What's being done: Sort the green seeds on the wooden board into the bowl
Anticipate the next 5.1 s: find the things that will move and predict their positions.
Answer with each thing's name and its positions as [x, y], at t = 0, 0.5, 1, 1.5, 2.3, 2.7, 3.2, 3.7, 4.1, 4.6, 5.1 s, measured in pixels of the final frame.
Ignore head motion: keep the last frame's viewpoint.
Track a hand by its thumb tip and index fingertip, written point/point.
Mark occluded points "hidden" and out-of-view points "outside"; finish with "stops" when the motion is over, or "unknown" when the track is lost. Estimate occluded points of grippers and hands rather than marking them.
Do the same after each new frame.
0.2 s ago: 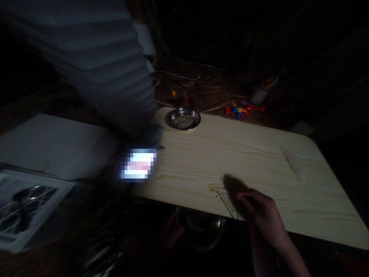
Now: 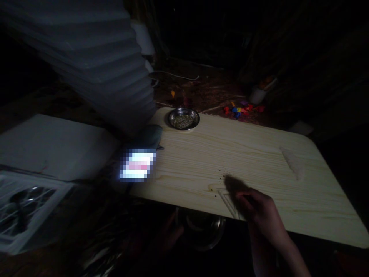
clear plastic triangle scraper: [231, 201] [229, 206] [226, 208] [211, 200] [241, 181] [230, 180] [220, 183] [217, 193] [211, 192] [197, 204] [221, 189]
large steel bowl: [201, 227] [201, 227] [197, 226] [189, 223] [199, 228] [201, 229] [201, 230] [199, 228] [198, 227] [190, 224] [183, 231]
few scattered green seeds: [219, 185] [217, 189] hidden hidden [223, 177] [216, 178] [208, 185] [203, 192] [197, 194] [185, 206] [208, 187]
left hand: [181, 224]/[179, 210] [179, 225]/[178, 211] [177, 223]/[177, 209] [172, 219]/[173, 211] [180, 220]/[182, 217] [181, 218]/[182, 214] [180, 216]/[181, 215] [176, 225]/[176, 212] [175, 224]/[173, 209] [167, 225]/[167, 210] [164, 222]/[168, 209]
right hand: [242, 198]/[238, 196] [240, 202]/[235, 201] [233, 203]/[229, 202] [217, 193]/[212, 192] [254, 180]/[253, 179] [238, 174]/[235, 173] [226, 178]/[220, 176] [224, 186]/[218, 185] [218, 189]/[211, 188] [206, 200]/[199, 205] [227, 185]/[220, 183]

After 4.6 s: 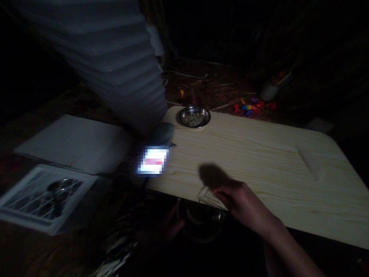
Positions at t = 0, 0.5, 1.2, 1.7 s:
clear plastic triangle scraper: [211, 198] [234, 185] [218, 192] [250, 176]
large steel bowl: [202, 219] [196, 224] [203, 224] [210, 228]
few scattered green seeds: [199, 200] [220, 183] [202, 199] hidden
left hand: [180, 217]/[179, 204] [178, 215]/[181, 203] [183, 214]/[185, 201] [189, 215]/[191, 206]
right hand: [219, 195]/[213, 199] [240, 181]/[233, 180] [226, 190]/[220, 192] [258, 178]/[252, 174]

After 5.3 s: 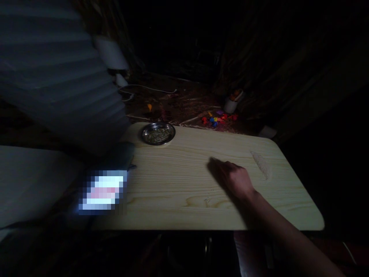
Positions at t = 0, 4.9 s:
large steel bowl: [187, 250] [188, 175]
left hand: [165, 240]/[166, 239] [147, 138]/[154, 145]

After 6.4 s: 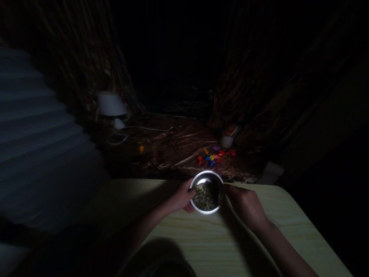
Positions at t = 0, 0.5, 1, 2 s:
clear plastic triangle scraper: [219, 191] [219, 194] [220, 196] [221, 208]
left hand: [194, 193]/[199, 184] [197, 190]/[203, 183] [199, 189]/[206, 181] [199, 192]/[205, 184]
right hand: [230, 194]/[223, 188] [228, 199]/[222, 192] [229, 201]/[223, 197] [233, 211]/[227, 207]

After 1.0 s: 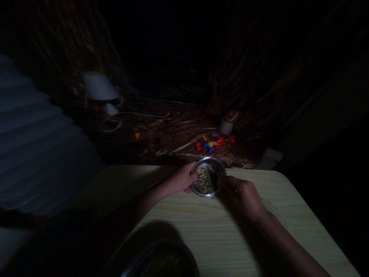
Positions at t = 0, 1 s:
clear plastic triangle scraper: [217, 182] [218, 193]
right hand: [226, 186]/[220, 182] [230, 196]/[224, 192]

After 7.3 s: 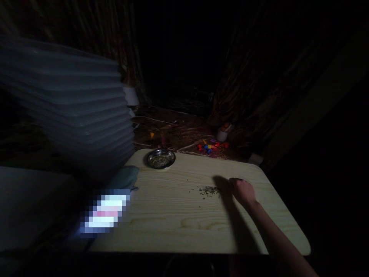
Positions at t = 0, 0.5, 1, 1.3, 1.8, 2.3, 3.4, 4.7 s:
clear plastic triangle scraper: hidden hidden [230, 213] [210, 217] [207, 210] [215, 203] [201, 205] [194, 187]
right hand: [231, 184]/[231, 187] [244, 202]/[240, 201] [235, 212]/[231, 211] [218, 218]/[212, 215] [214, 212]/[210, 210] [220, 204]/[217, 203] [206, 206]/[203, 204] [204, 188]/[201, 189]

